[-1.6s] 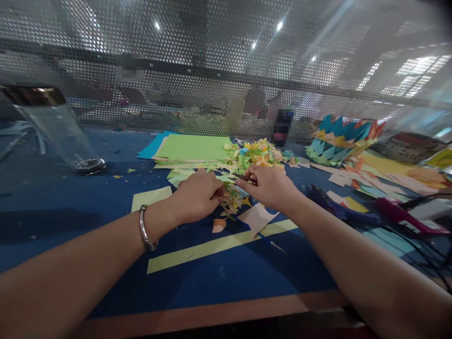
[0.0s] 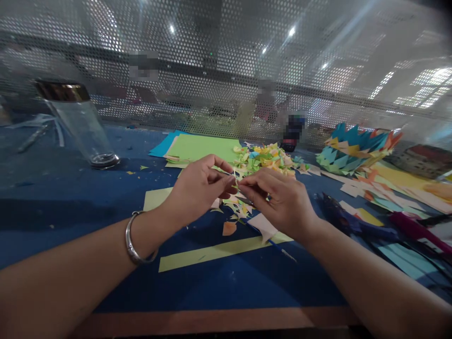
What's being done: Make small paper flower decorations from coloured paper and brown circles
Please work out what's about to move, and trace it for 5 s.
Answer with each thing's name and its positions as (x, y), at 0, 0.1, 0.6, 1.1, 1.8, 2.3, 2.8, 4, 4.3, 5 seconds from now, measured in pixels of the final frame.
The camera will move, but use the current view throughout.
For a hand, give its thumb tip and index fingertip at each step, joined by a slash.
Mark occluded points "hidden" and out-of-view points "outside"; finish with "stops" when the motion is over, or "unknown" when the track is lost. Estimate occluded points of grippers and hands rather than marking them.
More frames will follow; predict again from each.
small light green paper cutout: (235, 179) (234, 179) (233, 185) (229, 180) (232, 183) (230, 184) (230, 183) (237, 187) (238, 183) (225, 172)
left hand: (239, 178)/(232, 173) (237, 179)/(228, 172) (239, 184)/(230, 176) (240, 186)/(229, 179) (241, 192)/(234, 182) (240, 196)/(234, 184) (240, 197)/(236, 186) (238, 197)/(234, 187) (241, 195)/(238, 185) (230, 176)/(227, 171)
right hand: (246, 187)/(241, 190) (243, 191)/(238, 193) (240, 192)/(237, 194) (240, 186)/(243, 188) (237, 191)/(244, 186) (237, 193)/(242, 182) (239, 190)/(242, 181) (242, 185)/(245, 179) (240, 190)/(245, 180) (253, 173)/(256, 173)

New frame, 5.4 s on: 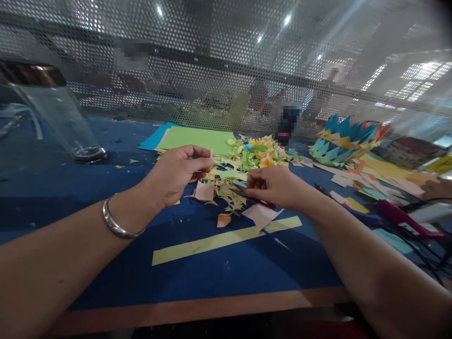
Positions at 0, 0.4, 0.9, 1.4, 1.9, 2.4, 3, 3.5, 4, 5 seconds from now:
small light green paper cutout: (212, 158) (212, 159) (214, 161) (220, 169) (228, 184) (233, 186) (231, 191) (229, 181) (229, 184) (225, 191)
thin blue stick tool: (272, 236) (272, 236) (277, 231) (257, 185) (240, 182) (238, 186) (236, 191) (235, 184) (234, 187) (234, 189)
left hand: (217, 161)/(213, 159) (218, 161)/(214, 159) (220, 163)/(216, 160) (226, 174)/(222, 170) (231, 187)/(231, 184) (237, 189)/(233, 187) (238, 193)/(231, 201) (229, 178)/(219, 195) (229, 186)/(225, 194) (226, 186)/(222, 191)
right hand: (248, 192)/(252, 194) (242, 214)/(248, 216) (253, 217)/(252, 217) (253, 172)/(257, 175) (240, 185)/(245, 187) (239, 187)/(243, 188) (240, 196)/(240, 198) (238, 189)/(239, 191) stops

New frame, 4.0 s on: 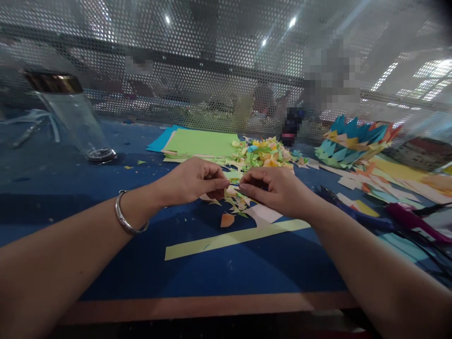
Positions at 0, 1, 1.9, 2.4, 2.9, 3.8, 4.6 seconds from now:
small light green paper cutout: (232, 185) (229, 191) (229, 186) (219, 177) (218, 168) (232, 177) (234, 180)
thin blue stick tool: (237, 186) (237, 188) (236, 189) (238, 187) (259, 216) stops
left hand: (233, 186)/(229, 194) (230, 186)/(225, 191) (229, 189)/(226, 183) (222, 177)/(219, 176) (225, 174)/(222, 165) (239, 186)/(235, 175) (238, 188)/(235, 173)
right hand: (241, 188)/(243, 192) (241, 190)/(244, 194) (240, 192)/(244, 194) (243, 187)/(248, 192) (241, 192)/(251, 199) (240, 185)/(238, 187) (240, 183)/(242, 189)

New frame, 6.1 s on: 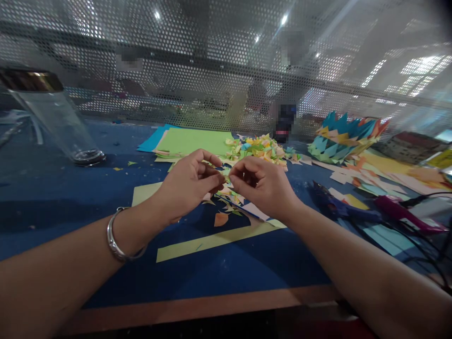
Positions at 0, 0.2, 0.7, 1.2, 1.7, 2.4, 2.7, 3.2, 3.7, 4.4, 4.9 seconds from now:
orange paper petal piece: (220, 218) (220, 218) (220, 218) (223, 183) (224, 173) (230, 175) (231, 175) (231, 179) (227, 181) (228, 183) (221, 189)
left hand: (227, 179)/(221, 167) (219, 180)/(215, 168) (214, 196)/(220, 199) unknown
right hand: (233, 179)/(233, 183) (233, 181)/(233, 184) (236, 181)/(236, 185) (236, 180)/(235, 184) (229, 177)/(233, 182) (233, 179)/(233, 178) (234, 179)/(234, 178) (236, 181)/(234, 178) (232, 184)/(231, 181) (232, 185)/(231, 183) (230, 191)/(226, 187)

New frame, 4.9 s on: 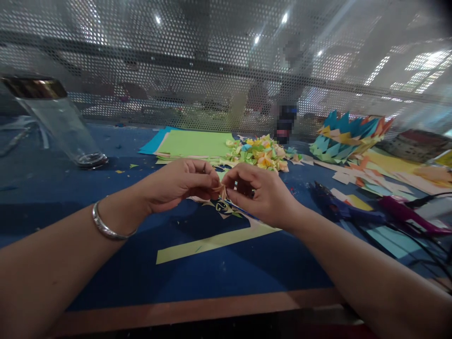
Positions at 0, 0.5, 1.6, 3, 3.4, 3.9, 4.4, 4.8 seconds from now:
orange paper petal piece: (220, 191) (217, 204) (228, 177) (226, 180) (226, 181) (227, 182) (223, 183) (222, 184)
left hand: (223, 182)/(218, 183) (220, 192)/(219, 199) (219, 179)/(227, 181) (223, 188)/(225, 183) (222, 187)/(224, 183) (223, 188)/(224, 183) (217, 183)/(220, 185) (219, 186)/(219, 185)
right hand: (229, 193)/(224, 190) (225, 208)/(218, 201) (234, 186)/(232, 178) (230, 186)/(230, 182) (229, 186)/(229, 182) (230, 188)/(229, 182) (229, 188)/(227, 184) (227, 189)/(226, 187)

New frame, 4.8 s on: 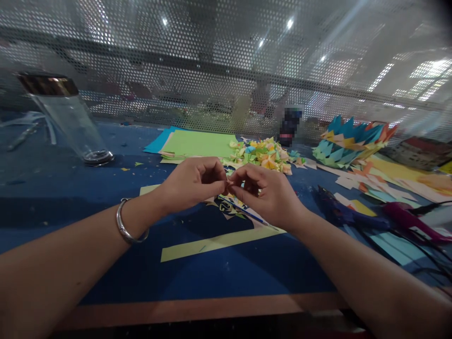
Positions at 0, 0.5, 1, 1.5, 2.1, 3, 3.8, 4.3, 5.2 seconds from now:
dark blue glue gun: (345, 213) (345, 213) (345, 213) (345, 213) (345, 213) (345, 213) (359, 234) (365, 235) (303, 215)
left hand: (225, 186)/(225, 184) (227, 184)/(227, 182) (227, 183)/(225, 184) (224, 187)/(224, 187) (227, 183)/(223, 184) (220, 192)/(220, 195) (222, 176)/(220, 177) (229, 179)/(224, 181) (236, 190)/(231, 196)
right hand: (233, 189)/(233, 187) (236, 185)/(232, 180) (234, 186)/(232, 186) (234, 188)/(232, 189) (235, 185)/(232, 184) (232, 191)/(230, 195) (350, 211)/(338, 204) (381, 247)/(361, 225) (295, 225)/(287, 212)

